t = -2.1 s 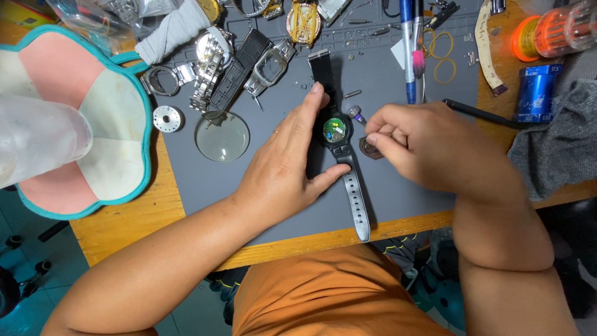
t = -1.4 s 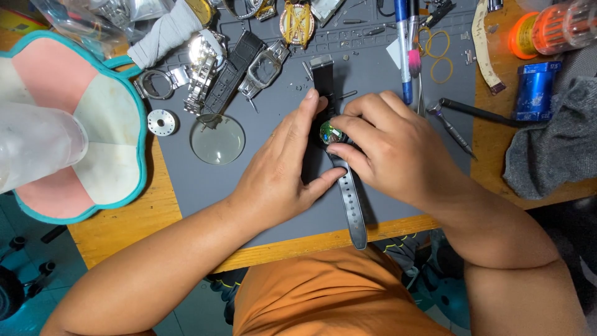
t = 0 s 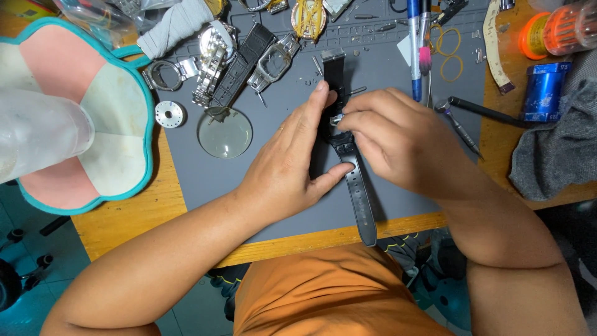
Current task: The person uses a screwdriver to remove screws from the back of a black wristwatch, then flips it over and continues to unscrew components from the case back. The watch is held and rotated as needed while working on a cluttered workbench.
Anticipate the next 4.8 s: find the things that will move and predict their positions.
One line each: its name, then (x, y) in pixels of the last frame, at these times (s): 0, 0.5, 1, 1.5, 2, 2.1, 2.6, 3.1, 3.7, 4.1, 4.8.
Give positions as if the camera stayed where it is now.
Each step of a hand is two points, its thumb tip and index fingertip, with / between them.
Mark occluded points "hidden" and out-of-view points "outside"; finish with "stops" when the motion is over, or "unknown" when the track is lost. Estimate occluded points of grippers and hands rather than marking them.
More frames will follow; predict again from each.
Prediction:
black wristwatch: (338, 126) (343, 127) (341, 125) (339, 126) (339, 123) (339, 123) (339, 123) (339, 123) (358, 137) (345, 135) (355, 126)
digital watch module: (338, 119) (365, 125) (384, 136) (373, 145) (357, 159) (354, 165) (366, 160) stops
silver screwdriver with purple collar: (374, 116) (374, 116) (374, 116) (374, 116) (374, 116) (374, 116) (374, 116) (386, 117) (454, 132) (439, 126) (404, 124)
left hand: (352, 167)/(321, 86) (350, 170)/(332, 87) (351, 166)/(325, 87) (347, 164)/(315, 78) (302, 141)/(301, 104) (298, 139)/(302, 107) (300, 147)/(302, 130) (331, 138)/(316, 70) (333, 126)/(327, 127) (323, 127)/(313, 129) (329, 120)/(315, 122)
right hand: (361, 121)/(346, 122) (371, 128)/(370, 108) (384, 138)/(376, 131) (378, 145)/(359, 128) (364, 153)/(361, 154) (360, 158)/(361, 162) (362, 144)/(381, 130) (385, 128)/(383, 103) (462, 140)/(464, 124) (413, 137)/(426, 117) (415, 130)/(421, 118)

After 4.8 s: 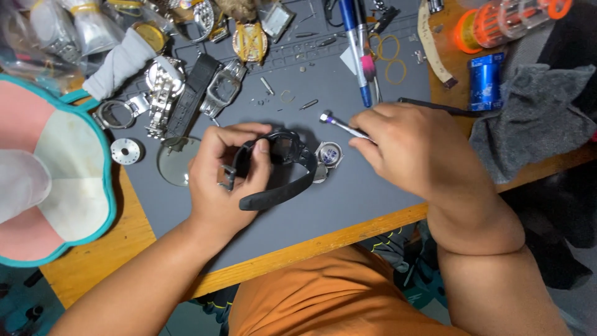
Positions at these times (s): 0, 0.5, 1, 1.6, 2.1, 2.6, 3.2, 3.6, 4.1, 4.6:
black wristwatch: (282, 148) (294, 150) (292, 158) (277, 148) stops
silver screwdriver with purple collar and hex cap: (389, 134) (389, 134) (431, 146) (327, 155) (310, 165) (309, 166) (308, 165) (309, 166) stops
left hand: (263, 144)/(250, 147) (277, 147)/(257, 152) (281, 155)/(259, 161) (273, 147)/(272, 134) (266, 144)/(267, 133) (267, 146)/(268, 134) (267, 145)/(268, 134) (267, 146)/(268, 135) (270, 147)/(269, 138) (272, 149)/(273, 139)
right hand: (356, 139)/(359, 127) (448, 109)/(446, 109) (438, 155)/(431, 127) (323, 151)/(326, 149) (320, 162)/(310, 170) (321, 161)/(309, 169) (319, 164)/(308, 168) (319, 159)/(309, 166) (317, 164)/(308, 168) (322, 162)/(312, 167)

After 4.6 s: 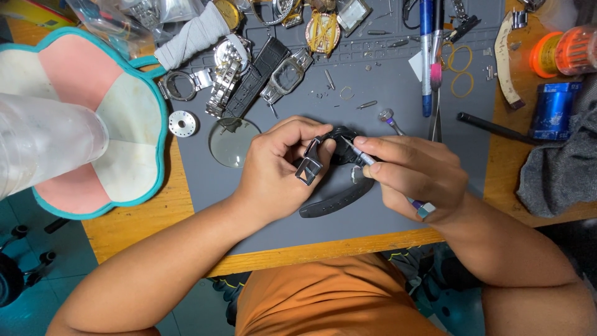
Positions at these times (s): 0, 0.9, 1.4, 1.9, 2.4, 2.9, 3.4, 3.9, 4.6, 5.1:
silver screwdriver with purple collar and hex cap: (386, 176) (388, 174) (387, 175) (386, 179) (387, 178) (387, 176) (386, 173) (402, 168) (396, 165) (393, 165)
left hand: (333, 145)/(335, 135) (335, 149)/(332, 128) (336, 146)/(342, 124) (332, 148)/(343, 132) (332, 148)/(343, 133) (333, 148)/(342, 129) (330, 150)/(328, 108) (328, 143)/(325, 114) stops
right hand: (386, 168)/(374, 171) (388, 171)/(372, 169) (384, 171)/(372, 171) (381, 172)/(371, 174) (379, 168)/(371, 173) (377, 159)/(371, 172) (380, 165)/(371, 171) (382, 162)/(387, 161) (372, 156)/(383, 156) (371, 154)/(379, 159)

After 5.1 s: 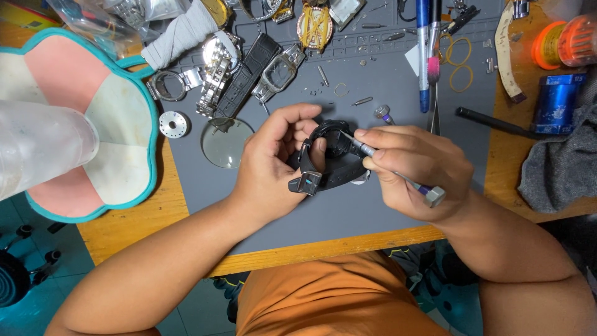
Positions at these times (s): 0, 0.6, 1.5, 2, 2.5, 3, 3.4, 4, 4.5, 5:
silver screwdriver with purple collar and hex cap: (391, 166) (391, 167) (418, 179) (390, 172) (386, 170) (385, 171) (384, 172) (376, 171) (373, 171) (369, 178)
left hand: (321, 142)/(318, 113) (325, 143)/(317, 110) (324, 143)/(310, 134) (322, 133)/(303, 142) (316, 129)/(289, 147) (316, 129)/(286, 147) (315, 129)/(285, 147) (313, 128)/(284, 149) (313, 128)/(284, 149) (312, 127)/(289, 146)
right hand: (368, 155)/(376, 160) (372, 156)/(378, 162) (396, 190)/(395, 176) (376, 165)/(370, 167) (372, 168)/(365, 163) (373, 172)/(363, 164) (371, 170)/(361, 166) (359, 170)/(358, 164) (356, 170)/(356, 165) (357, 174)/(354, 171)

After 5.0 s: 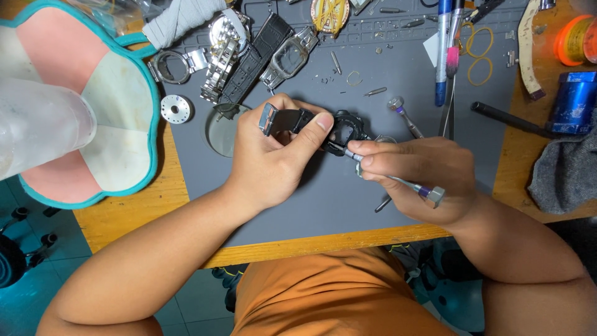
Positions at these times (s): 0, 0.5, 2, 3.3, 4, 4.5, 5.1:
silver screwdriver with purple collar and hex cap: (385, 173) (384, 176) (387, 171) (403, 162) (406, 165) (406, 156) (405, 157)
right hand: (372, 168)/(370, 165) (371, 169)/(367, 170) (378, 167)/(370, 170) (389, 166)/(382, 150) (388, 162)/(385, 154) (382, 153)/(389, 139) (386, 147)/(387, 145)

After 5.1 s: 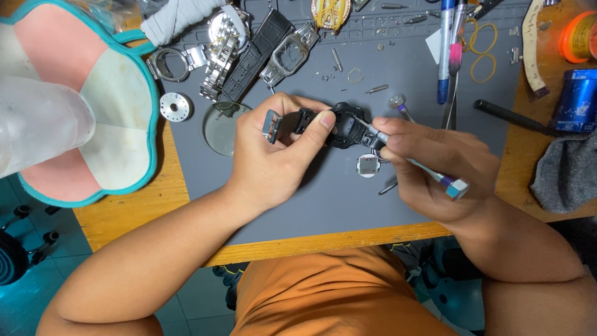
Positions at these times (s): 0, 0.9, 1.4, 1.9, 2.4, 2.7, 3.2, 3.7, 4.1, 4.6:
black wristwatch: (346, 125) (345, 128) (345, 129) (347, 125) (342, 147) (351, 157) (370, 225) (352, 159) (373, 176) (366, 158)
silver screwdriver with purple collar and hex cap: (408, 155) (399, 154) (400, 153) (434, 173) (435, 226) (542, 156) (566, 145) (555, 154) (551, 150) (511, 132)
left hand: (328, 115)/(300, 135) (328, 116)/(298, 139) (328, 116)/(297, 138) (332, 117)/(311, 131) (343, 136)/(329, 143) (354, 139)/(333, 147) (387, 169)/(367, 180) (372, 120)/(352, 124) (398, 136)/(359, 158) (371, 136)/(357, 141)
right hand: (388, 145)/(389, 143) (383, 148)/(381, 145) (388, 141)/(381, 143) (403, 183)/(406, 162) (409, 233)/(404, 224) (516, 163)/(513, 139) (543, 143)/(534, 124) (525, 157)/(518, 135) (520, 150)/(519, 133) (485, 131)/(480, 116)

